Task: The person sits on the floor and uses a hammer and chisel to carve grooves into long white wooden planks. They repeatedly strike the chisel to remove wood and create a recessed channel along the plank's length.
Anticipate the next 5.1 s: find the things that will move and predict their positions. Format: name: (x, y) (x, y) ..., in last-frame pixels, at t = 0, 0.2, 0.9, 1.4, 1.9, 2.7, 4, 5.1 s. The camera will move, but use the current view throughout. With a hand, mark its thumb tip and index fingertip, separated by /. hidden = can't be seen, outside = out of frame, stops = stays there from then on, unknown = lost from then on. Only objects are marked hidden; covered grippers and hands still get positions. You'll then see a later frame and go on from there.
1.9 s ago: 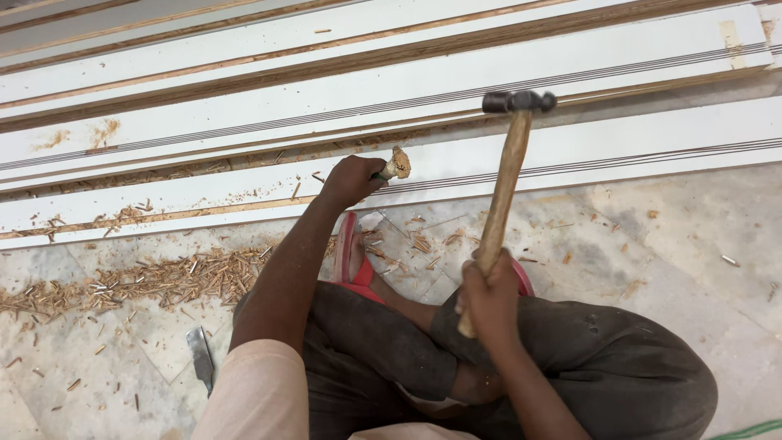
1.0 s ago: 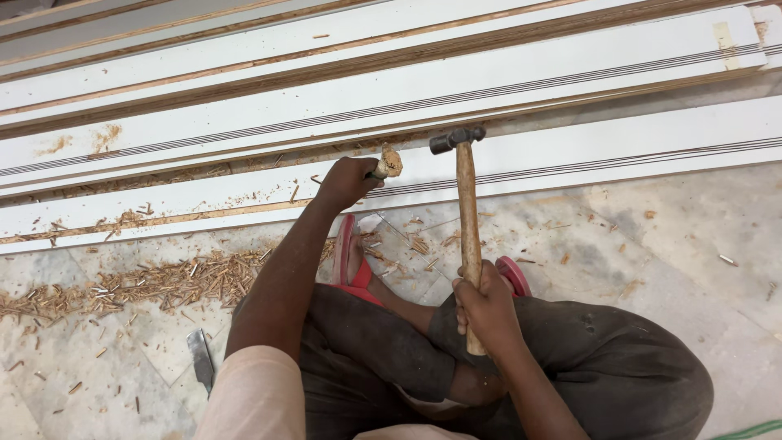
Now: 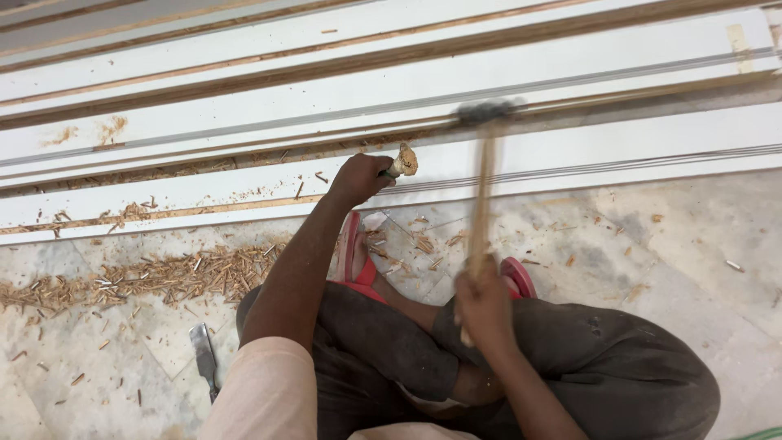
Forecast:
ball-peen hammer with wooden handle: (483, 202) (455, 216) (443, 222) (450, 219) (425, 239) (455, 214) (495, 194) (582, 380)
chisel with frayed pale handle: (391, 169) (389, 166) (387, 165) (381, 166) (341, 183) (376, 163) (380, 173) (390, 281)
left hand: (394, 183)/(387, 174) (391, 183)/(386, 173) (389, 181)/(385, 172) (385, 181)/(381, 171) (344, 191)/(341, 188) (384, 177)/(372, 169) (387, 186)/(378, 179) (400, 286)/(409, 262)
right hand: (458, 275)/(464, 271) (453, 280)/(457, 276) (445, 280)/(452, 276) (447, 277)/(451, 272) (437, 293)/(442, 292) (451, 279)/(453, 273) (472, 273)/(475, 262) outside

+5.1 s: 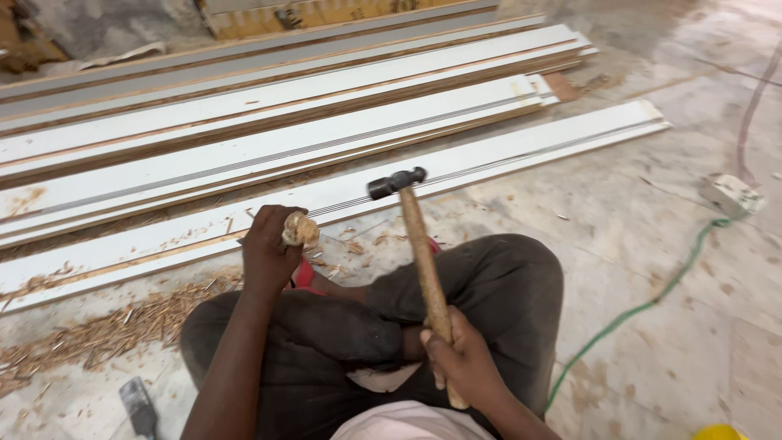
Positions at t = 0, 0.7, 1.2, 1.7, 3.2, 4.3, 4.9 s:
ball-peen hammer with wooden handle: (423, 259) (385, 307) (403, 269) (364, 217) (371, 218) (371, 209) (372, 216)
chisel with frayed pale handle: (288, 232) (221, 291) (276, 233) (286, 246) (283, 270) (315, 261) (342, 210)
long white plank with partly carved groove: (312, 205) (312, 205) (312, 205) (312, 205) (281, 244) (322, 216) (287, 196)
left hand: (297, 238)/(299, 212) (245, 287)/(240, 262) (265, 239)/(272, 221) (296, 244)/(298, 238) (293, 267)/(294, 264) (322, 262)/(330, 240) (354, 212)/(346, 207)
right hand: (423, 334)/(424, 329) (400, 386)/(403, 373) (403, 322)/(404, 322) (362, 248)/(369, 254) (384, 247)/(394, 238) (391, 233)/(394, 218) (382, 246)/(385, 240)

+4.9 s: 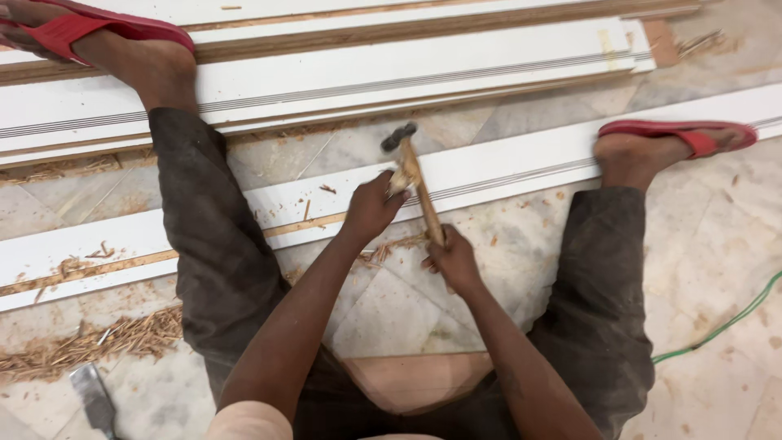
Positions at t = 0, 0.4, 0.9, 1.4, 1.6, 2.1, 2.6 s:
ball-peen hammer with wooden handle: (424, 199) (495, 202) (466, 235) (453, 245) stops
chisel with frayed pale handle: (392, 187) (411, 163) (422, 157) (426, 160) stops
left hand: (409, 195)/(396, 183) (436, 170)/(431, 163) (443, 169)/(434, 159) (452, 171)/(440, 168) (459, 172)/(443, 169) stops
right hand: (431, 243)/(432, 232) (481, 261)/(483, 248) (458, 280)/(462, 278) (448, 286)/(459, 282) stops

